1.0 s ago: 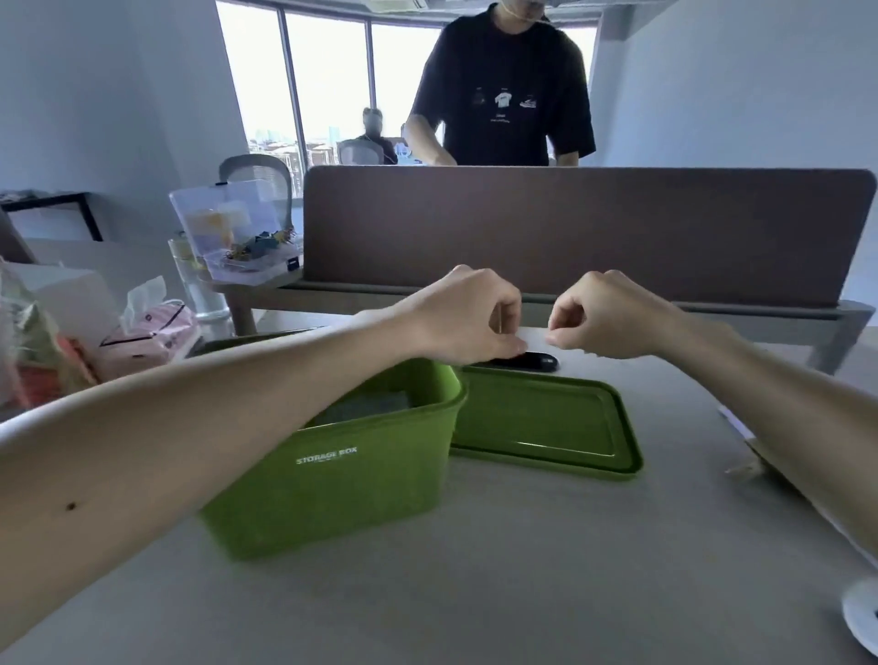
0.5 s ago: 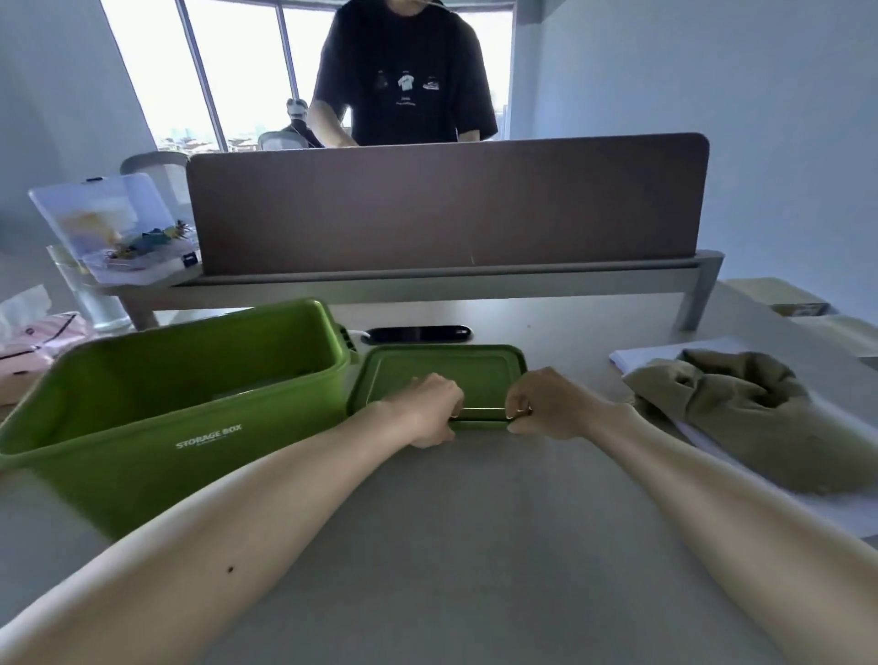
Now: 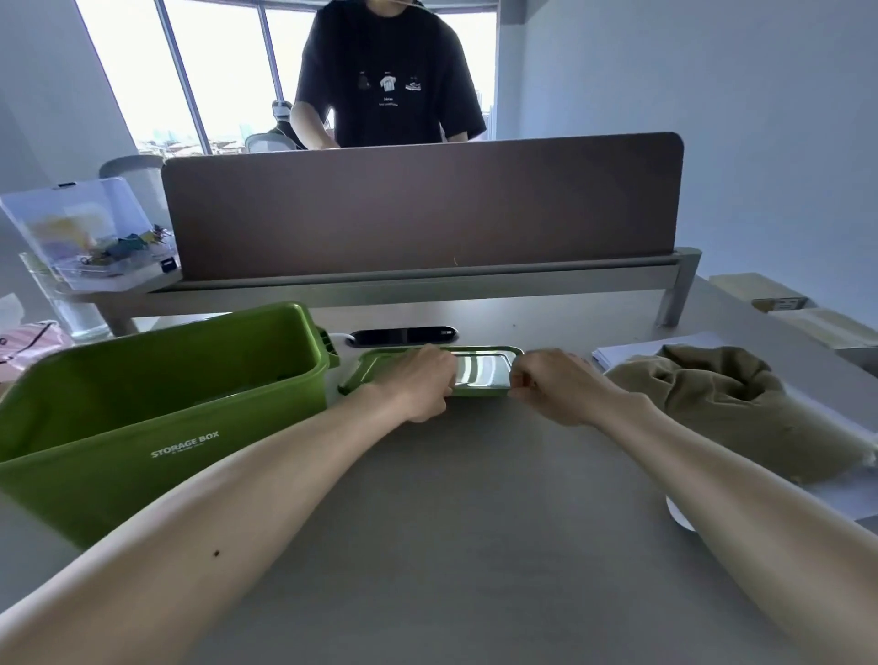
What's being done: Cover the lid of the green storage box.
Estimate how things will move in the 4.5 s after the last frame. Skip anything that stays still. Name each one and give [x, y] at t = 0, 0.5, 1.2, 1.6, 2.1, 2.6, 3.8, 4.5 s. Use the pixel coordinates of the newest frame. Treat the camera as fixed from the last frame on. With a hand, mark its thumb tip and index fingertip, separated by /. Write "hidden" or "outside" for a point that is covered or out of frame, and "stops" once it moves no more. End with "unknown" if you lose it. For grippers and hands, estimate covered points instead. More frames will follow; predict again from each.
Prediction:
green plastic lid: [446, 370] [507, 293] [292, 172] [162, 265] [180, 352] [196, 363] [212, 366] [225, 347]
green storage box: [167, 425] [167, 425] [167, 425] [167, 425] [167, 425] [167, 425] [167, 425] [167, 446]
left hand: [434, 387]/[437, 390] [490, 292]/[483, 278] [138, 77]/[132, 101] outside [26, 309]/[38, 325] [65, 332]/[67, 356] [119, 346]/[93, 329] [118, 359]/[107, 392]
right hand: [513, 389]/[520, 392] [587, 284]/[581, 284] [429, 78]/[449, 74] [296, 171]/[291, 187] [284, 276]/[300, 287] [292, 290]/[313, 307] [279, 313]/[302, 300] [298, 305]/[346, 319]

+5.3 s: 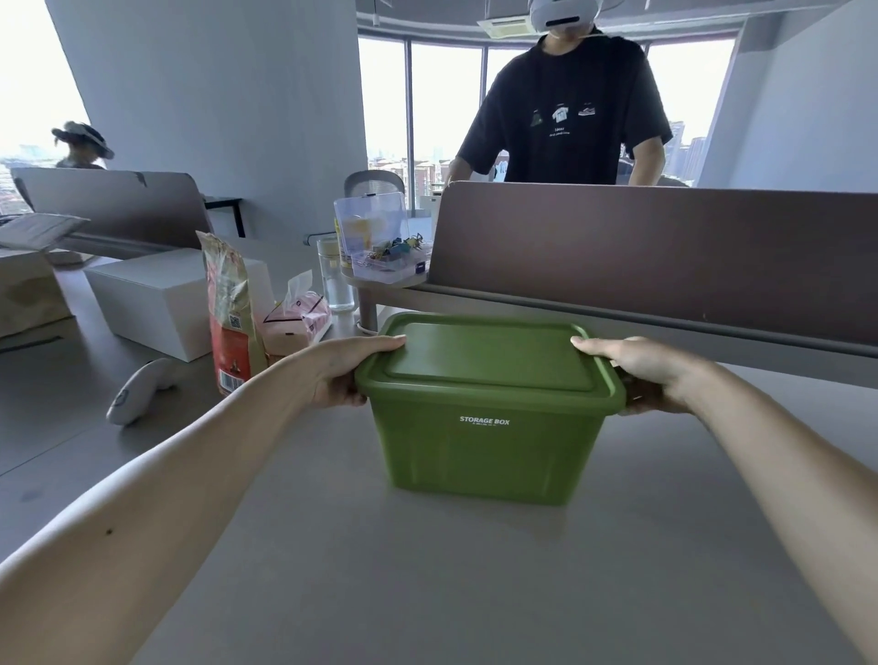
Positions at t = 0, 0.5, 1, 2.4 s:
green plastic lid: [488, 357] [486, 353] [559, 360] [659, 359]
green storage box: [483, 441] [481, 439] [563, 446] [670, 449]
left hand: [411, 343]/[399, 362] [409, 329]/[402, 358] [477, 324]/[480, 317] [571, 337]/[559, 342]
right hand: [568, 347]/[571, 372] [610, 345]/[593, 379] [680, 360]/[671, 352] [767, 370]/[783, 354]

